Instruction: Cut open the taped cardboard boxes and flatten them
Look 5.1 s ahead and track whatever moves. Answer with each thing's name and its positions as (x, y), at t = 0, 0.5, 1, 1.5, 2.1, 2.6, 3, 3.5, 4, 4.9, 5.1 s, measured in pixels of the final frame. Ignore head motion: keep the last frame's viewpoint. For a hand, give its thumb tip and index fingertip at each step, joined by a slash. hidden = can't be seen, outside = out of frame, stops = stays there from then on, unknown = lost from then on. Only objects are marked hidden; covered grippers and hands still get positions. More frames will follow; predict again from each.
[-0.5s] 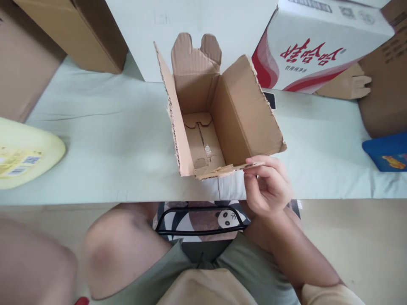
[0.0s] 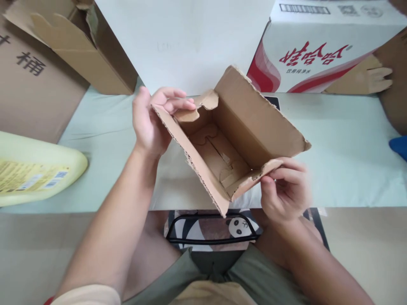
small taped cardboard box: (226, 142) (227, 146) (207, 167) (207, 167) (205, 167) (204, 168) (206, 166) stops
left hand: (97, 62)/(175, 96) (171, 117)/(169, 101) (191, 140)/(185, 119) (191, 156)/(192, 132) (189, 157)/(193, 138) (177, 175)/(195, 144) (172, 172)/(194, 152) (167, 169)/(188, 154) (174, 176)/(191, 150) (183, 177)/(206, 152) (186, 180)/(209, 153)
right hand: (259, 175)/(264, 178) (254, 174)/(261, 152) (229, 212)/(220, 180) (233, 219)/(225, 179) (234, 207)/(222, 181) (236, 212)/(224, 181) (237, 211)/(227, 179) (249, 209)/(231, 179) (240, 217)/(237, 179) (240, 203)/(226, 183) (240, 201)/(226, 183)

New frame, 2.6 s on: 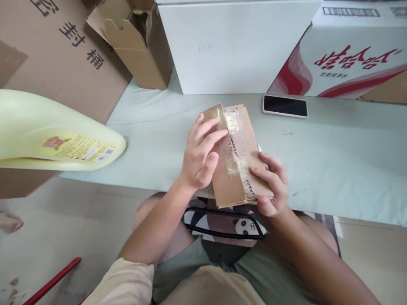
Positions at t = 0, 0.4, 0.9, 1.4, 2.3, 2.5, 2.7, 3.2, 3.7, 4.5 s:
left hand: (214, 156)/(227, 134) (209, 154)/(224, 141) (204, 152)/(218, 142) (209, 159)/(223, 139) (217, 160)/(235, 142) (218, 163)/(237, 144) (218, 163)/(237, 148) (216, 160)/(233, 147) (218, 159)/(236, 147) (220, 163)/(240, 161)
right hand: (259, 198)/(252, 169) (260, 198)/(253, 168) (272, 198)/(256, 169) (263, 203)/(264, 169) (263, 192)/(253, 172) (262, 190)/(253, 172) (263, 191)/(253, 171) (272, 190)/(254, 172) (264, 187)/(252, 172) (265, 188)/(252, 172)

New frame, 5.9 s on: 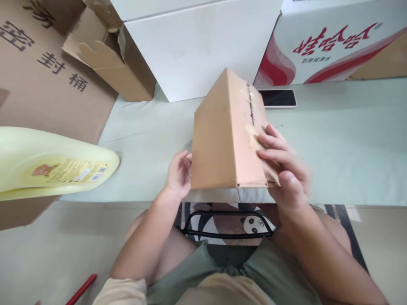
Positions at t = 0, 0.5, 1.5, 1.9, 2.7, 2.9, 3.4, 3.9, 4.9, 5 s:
small taped cardboard box: (230, 136) (209, 155) (211, 156) (213, 156) (213, 156) (212, 156) (212, 155) (218, 160) (242, 196) (240, 194)
white utility knife: (245, 149) (245, 149) (245, 149) (245, 149) (253, 140) (272, 141) (211, 236) (237, 248) outside outside
left hand: (188, 152)/(198, 161) (167, 149)/(171, 139) (191, 157)/(203, 150) (190, 159)/(201, 151) (190, 159)/(203, 151) (189, 160)/(203, 151) (195, 157)/(207, 150) (208, 173)/(215, 159) (226, 216)/(233, 193) (225, 214)/(234, 194)
right hand: (277, 174)/(255, 157) (238, 185)/(223, 181) (239, 187)/(224, 179) (259, 152)/(256, 145) (273, 149)/(274, 141) (303, 159)/(306, 158) (245, 219)/(231, 213) (245, 225)/(236, 211) (279, 289)/(267, 276) (282, 293)/(270, 281)

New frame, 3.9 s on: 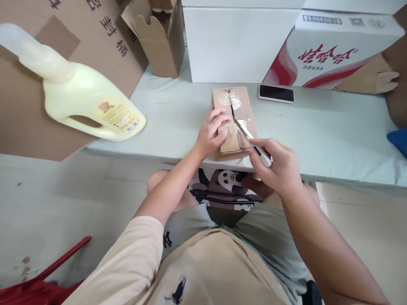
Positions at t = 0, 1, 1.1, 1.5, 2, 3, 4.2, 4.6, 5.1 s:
small taped cardboard box: (234, 121) (248, 145) (248, 143) (249, 144) (251, 143) (253, 121) (259, 116) (234, 100) (226, 98)
white utility knife: (253, 142) (279, 178) (277, 175) (277, 180) (284, 193) (271, 125) hidden (265, 130) (265, 130)
left hand: (225, 129)/(230, 123) (237, 154)/(242, 146) (236, 154)/(242, 146) (236, 154)/(243, 146) (239, 153)/(243, 145) (240, 126)/(245, 122) (253, 156)/(249, 146) (216, 114)/(208, 118) (198, 118)/(194, 115)
right hand: (252, 152)/(247, 146) (270, 179)/(264, 171) (271, 181)/(265, 174) (271, 184)/(264, 175) (274, 188)/(267, 179) (260, 143)/(262, 135) (290, 121)/(274, 123) (272, 120)/(267, 115) (250, 136)/(245, 135)

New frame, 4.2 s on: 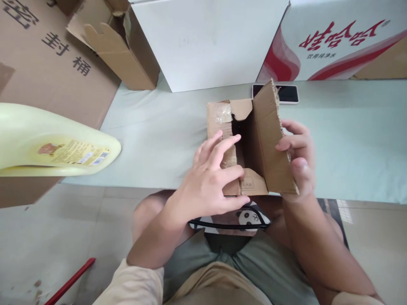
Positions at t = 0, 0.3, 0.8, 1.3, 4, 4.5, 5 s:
small taped cardboard box: (249, 144) (214, 121) (210, 113) (232, 120) hidden (229, 184) (229, 166)
left hand: (246, 197)/(239, 183) (192, 144)/(183, 148) (179, 139)/(174, 136) (193, 148)/(193, 141) unknown
right hand: (295, 161)/(271, 154) (269, 145)/(262, 135) (245, 157)/(239, 153) (242, 157)/(244, 144) unknown

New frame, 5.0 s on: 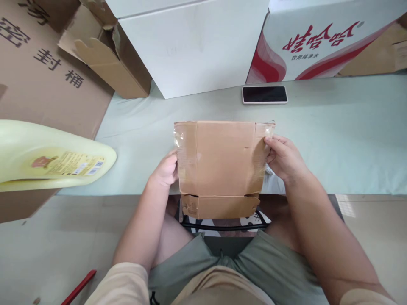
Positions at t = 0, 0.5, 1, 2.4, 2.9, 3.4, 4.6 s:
small taped cardboard box: (223, 168) (228, 172) (232, 180) (207, 144) (206, 153) (194, 133) outside
left hand: (189, 152)/(192, 151) (194, 151)/(194, 147) (199, 154)/(199, 150) (169, 136)/(167, 138) (181, 146)/(177, 138) (160, 140)/(161, 134) (188, 138)/(194, 137)
right hand: (260, 137)/(261, 143) (264, 136)/(265, 139) (260, 135)/(267, 147) (257, 139)/(255, 136) (243, 157)/(242, 143) (262, 136)/(255, 137) outside

